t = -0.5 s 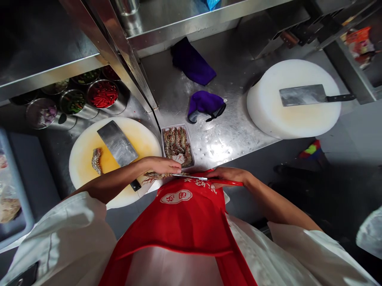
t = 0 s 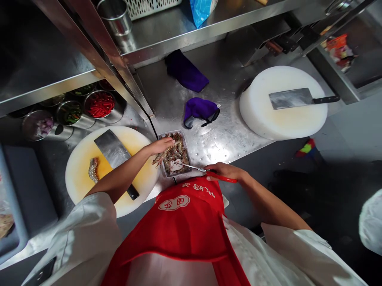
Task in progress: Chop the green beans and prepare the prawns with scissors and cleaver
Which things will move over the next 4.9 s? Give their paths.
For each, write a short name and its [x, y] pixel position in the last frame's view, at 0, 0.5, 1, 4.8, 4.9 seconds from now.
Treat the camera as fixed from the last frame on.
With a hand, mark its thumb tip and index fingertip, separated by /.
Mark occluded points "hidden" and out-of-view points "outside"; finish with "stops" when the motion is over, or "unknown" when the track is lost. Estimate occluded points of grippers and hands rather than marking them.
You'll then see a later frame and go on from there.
red-handled scissors: [207, 172] [192, 171] [190, 171] [195, 178] [195, 180]
slim grey-brown prawn: [164, 153] [165, 140] [166, 142] [161, 153] [161, 152]
left hand: [177, 142]/[173, 146] [161, 135]/[164, 140] [162, 139]/[165, 144] [157, 145]/[156, 145] [158, 146]/[157, 145]
right hand: [207, 180]/[204, 177] [186, 177]/[188, 170] [184, 177]/[186, 170] [191, 188]/[192, 178] [190, 188]/[191, 179]

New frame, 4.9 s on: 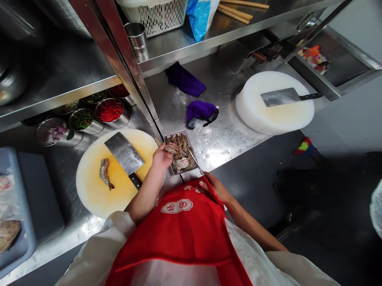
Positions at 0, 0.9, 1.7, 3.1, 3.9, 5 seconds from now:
red-handled scissors: [202, 174] [193, 172] [193, 172] [198, 172] stops
slim grey-brown prawn: [169, 149] [162, 154] [165, 158] [169, 159] [169, 156] [169, 153]
left hand: [165, 144]/[165, 143] [175, 152]/[170, 152] [177, 156]/[172, 156] [179, 159]/[174, 158] [181, 160]/[176, 159] [176, 160]/[172, 155]
right hand: [199, 181]/[199, 174] [187, 181]/[188, 168] [188, 177]/[190, 178] [195, 182]/[193, 173] [194, 179]/[192, 173] [194, 183]/[194, 170]

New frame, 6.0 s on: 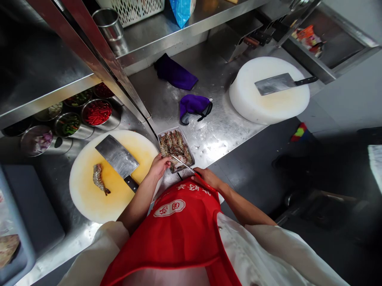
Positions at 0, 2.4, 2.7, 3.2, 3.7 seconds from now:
grey prawn with dark tail: [98, 178] [109, 171] [150, 150] [158, 150] [160, 150]
slim grey-brown prawn: [165, 154] [83, 185] stops
left hand: [172, 158]/[167, 156] [106, 161]/[107, 163] [152, 149]/[153, 151] [160, 151]/[160, 151] [162, 152]/[161, 152]

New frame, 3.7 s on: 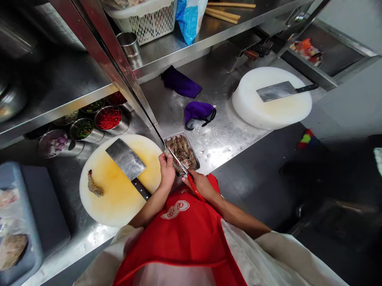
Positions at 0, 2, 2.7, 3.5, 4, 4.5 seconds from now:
red-handled scissors: [188, 174] [206, 168] [215, 154] [212, 152] [213, 152] [224, 150]
grey prawn with dark tail: [167, 153] [112, 184] stops
long striped prawn: hidden hidden [173, 156] [177, 161] [181, 160] [190, 170]
left hand: [169, 155]/[168, 155] [183, 158]/[179, 154] [177, 155]/[175, 162] [171, 157]/[172, 158] [173, 152]/[176, 156] [195, 159]/[193, 165]
right hand: [183, 178]/[186, 176] [203, 172]/[202, 172] [216, 161]/[217, 161] [214, 161]/[211, 159] [217, 159]/[215, 159] [232, 156]/[227, 156]

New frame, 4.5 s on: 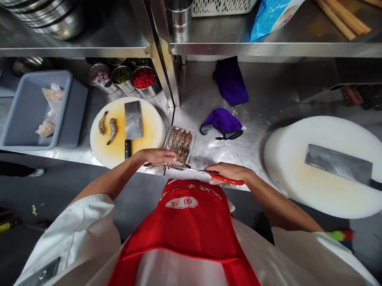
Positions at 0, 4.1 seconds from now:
red-handled scissors: [208, 172] [201, 165]
long striped prawn: [167, 165] [173, 157]
left hand: [177, 160]/[174, 163] [180, 151]/[179, 148]
right hand: [209, 183]/[208, 180] [205, 173]/[199, 165]

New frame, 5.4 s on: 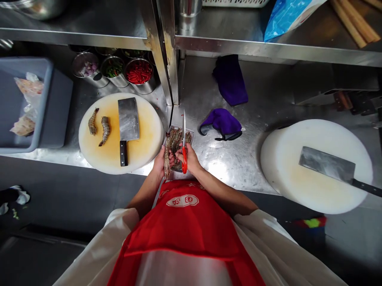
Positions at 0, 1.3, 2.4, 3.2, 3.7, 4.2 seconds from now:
red-handled scissors: [184, 149] [178, 164] [168, 164] [166, 167] [168, 168] [170, 168]
long striped prawn: [167, 157] [151, 132] [152, 136] [156, 137] [156, 138] [159, 134]
left hand: [164, 143]/[170, 152] [157, 134]/[154, 133] [163, 141]/[159, 138] [165, 144]/[160, 141] [160, 144]/[158, 140] [163, 136]/[160, 133]
right hand: [174, 154]/[179, 147] [168, 163]/[173, 159] [159, 166]/[163, 162] [163, 172]/[162, 174] unknown

